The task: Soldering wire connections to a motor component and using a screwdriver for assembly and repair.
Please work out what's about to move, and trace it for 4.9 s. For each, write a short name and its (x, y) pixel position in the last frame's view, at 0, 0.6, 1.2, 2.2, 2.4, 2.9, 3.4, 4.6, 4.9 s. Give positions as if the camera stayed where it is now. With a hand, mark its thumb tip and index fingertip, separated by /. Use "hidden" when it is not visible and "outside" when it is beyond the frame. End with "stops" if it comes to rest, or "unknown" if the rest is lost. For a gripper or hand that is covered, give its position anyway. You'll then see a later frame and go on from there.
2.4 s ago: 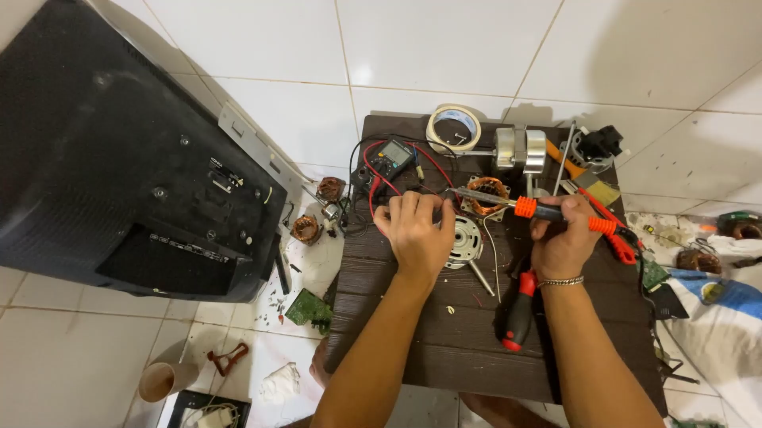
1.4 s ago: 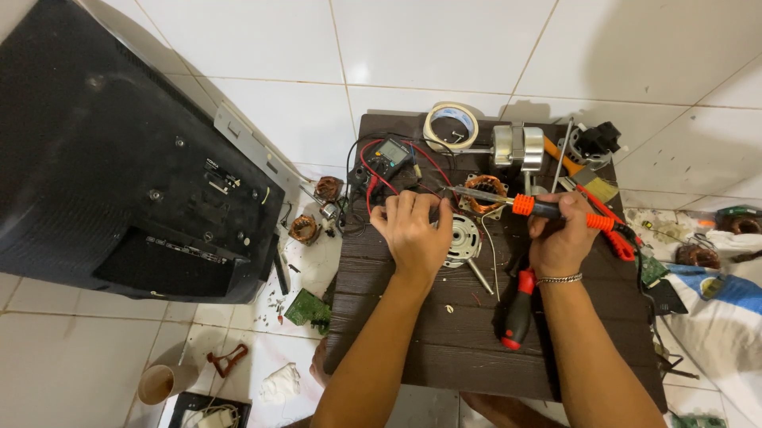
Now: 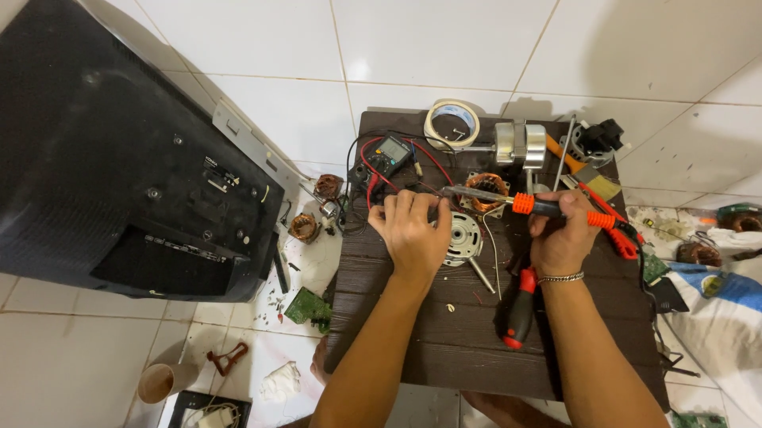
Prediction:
orange and black soldering iron: (539, 207) (538, 207) (562, 199) (567, 196) (566, 197) (570, 198) (579, 195) stops
left hand: (438, 202)/(435, 209) (437, 203)/(434, 209) (455, 196)/(445, 204) (471, 211)/(468, 209) (471, 212)/(466, 210) (480, 213)/(476, 203) (473, 209)/(474, 209) (489, 212)/(487, 208) (483, 210)/(482, 207)
right hand: (562, 202)/(539, 198) (560, 201)/(539, 197) (592, 195)/(567, 191) (600, 191)/(571, 187) (604, 192)/(571, 187) (602, 190)/(573, 185) (612, 190)/(582, 186) stops

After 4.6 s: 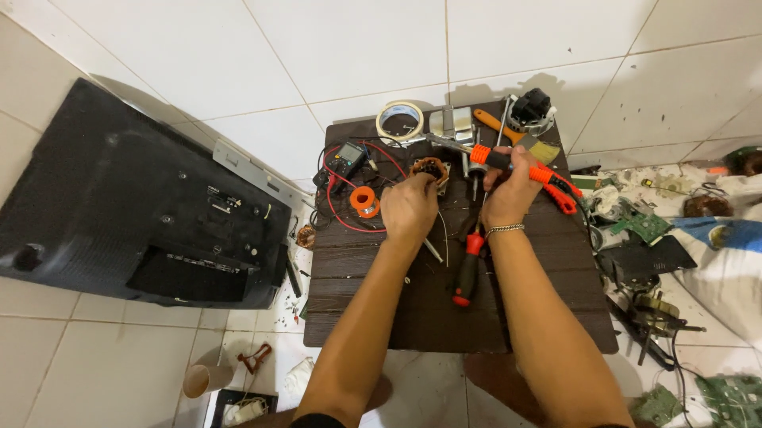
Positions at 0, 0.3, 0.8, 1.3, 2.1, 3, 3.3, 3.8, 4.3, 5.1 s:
orange and black soldering iron: (497, 160) (498, 159) (497, 159) (453, 148) (456, 144) (443, 152) (440, 151) (447, 147) stops
left hand: (432, 186)/(432, 184) (429, 186)/(430, 184) (428, 184)/(427, 183) (429, 185)/(427, 184) (426, 183)/(429, 181) (423, 178)/(425, 177) (425, 178)/(428, 179) (418, 176)/(421, 176) (423, 179)/(423, 178) (431, 188)/(426, 178)
right hand: (519, 148)/(497, 149) (519, 147)/(497, 149) (520, 147)/(497, 149) (439, 170)/(440, 139) (439, 171)/(448, 134) (429, 175)/(432, 146) (430, 173)/(431, 148) (439, 169)/(440, 142) (440, 168)/(445, 142) (444, 167)/(447, 140)

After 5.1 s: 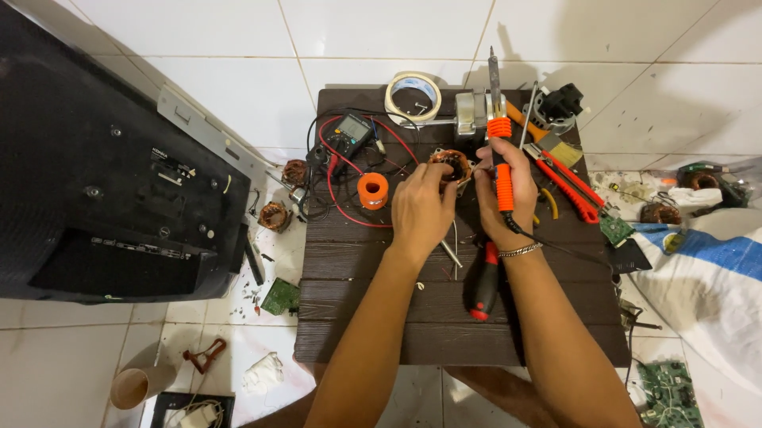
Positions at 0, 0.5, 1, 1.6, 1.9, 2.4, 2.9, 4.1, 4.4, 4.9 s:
orange and black soldering iron: (500, 145) (500, 144) (503, 143) (558, 140) (528, 143) (480, 158) (480, 159) (496, 153) (510, 147) (496, 148)
left hand: (454, 186)/(451, 174) (455, 184)/(455, 178) (466, 179)/(466, 174) (435, 175)/(441, 157) (439, 170)/(442, 170) (447, 175)/(448, 176) (453, 179)/(456, 177) (458, 172)/(459, 168) (427, 164)/(430, 160) (451, 181)/(448, 178)
right hand: (482, 167)/(497, 138) (482, 167)/(495, 139) (485, 165)/(501, 138) (539, 157)/(557, 135) (500, 163)/(522, 137) (470, 174)/(467, 156) (473, 172)/(466, 156) (487, 164)/(483, 147) (495, 160)/(503, 141) (475, 169)/(488, 141)

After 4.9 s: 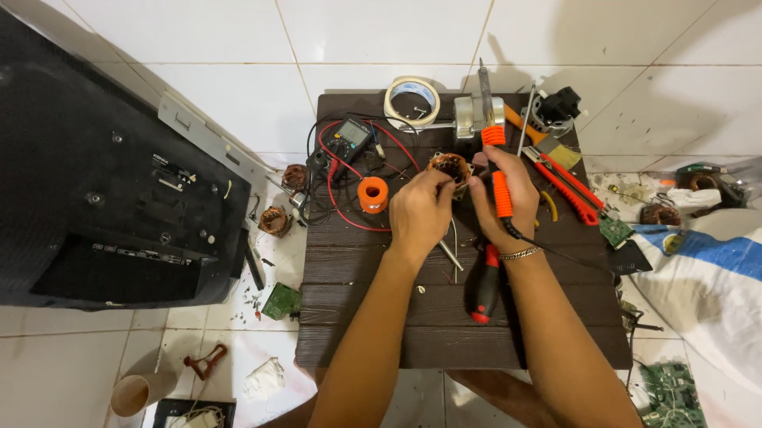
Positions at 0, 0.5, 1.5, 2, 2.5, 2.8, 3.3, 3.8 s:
orange and black soldering iron: (495, 152) (477, 152) (587, 163) outside (588, 313) (583, 309) hidden hidden
left hand: (451, 185)/(448, 181) (452, 177)/(448, 174) (455, 183)/(452, 183) (443, 192)/(453, 188) (449, 179)/(444, 166) (438, 184)/(434, 176) (432, 179)/(433, 174) (435, 177)/(438, 173)
right hand: (475, 172)/(487, 145) (459, 186)/(467, 146) (581, 172)/(604, 156) outside (600, 311)/(580, 304) (586, 300)/(575, 301) (622, 175)/(632, 158) (450, 108)/(441, 117)

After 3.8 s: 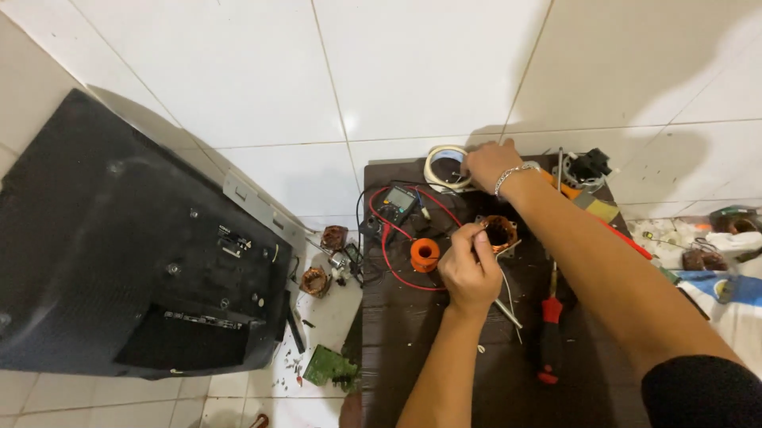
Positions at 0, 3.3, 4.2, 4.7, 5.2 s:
roll of masking tape: (449, 168) hidden hidden hidden (629, 195)
left hand: (477, 234)/(479, 230) (400, 246)/(402, 243) (428, 252)/(428, 256) (337, 231)/(338, 236) (424, 162)/(424, 161)

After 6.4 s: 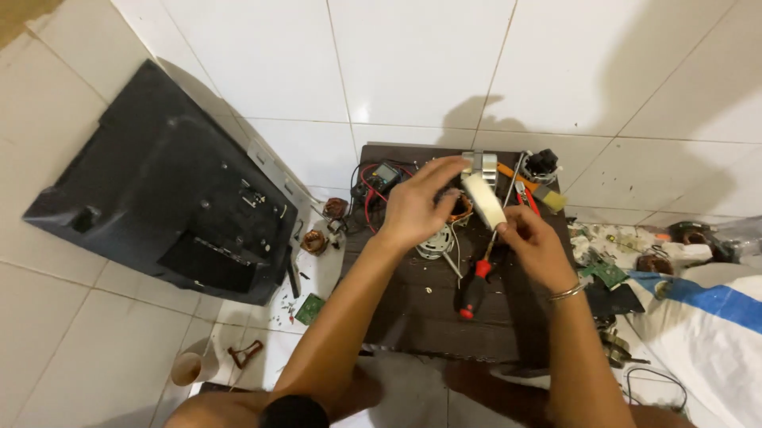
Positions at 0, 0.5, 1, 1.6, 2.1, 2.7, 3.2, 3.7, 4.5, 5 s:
roll of masking tape: (483, 200) (464, 206) (449, 206) (436, 212) (434, 205) (394, 150) (406, 141) (422, 151) (436, 154) (431, 156)
left hand: (454, 192)/(467, 165) (457, 225)/(464, 214) (451, 235)/(450, 217) (452, 229)/(447, 223) (457, 223)/(451, 218) (411, 160)/(404, 150) (403, 161)/(404, 165) (422, 165)/(427, 158) (413, 162)/(434, 165) (403, 162)/(424, 165)
right hand: (497, 228)/(498, 216) (505, 207)/(496, 193) (471, 210)/(473, 209) (459, 220)/(490, 197) (468, 208)/(466, 212) (627, 219)/(634, 217) (576, 271)/(582, 275) (572, 271)/(578, 273) stops

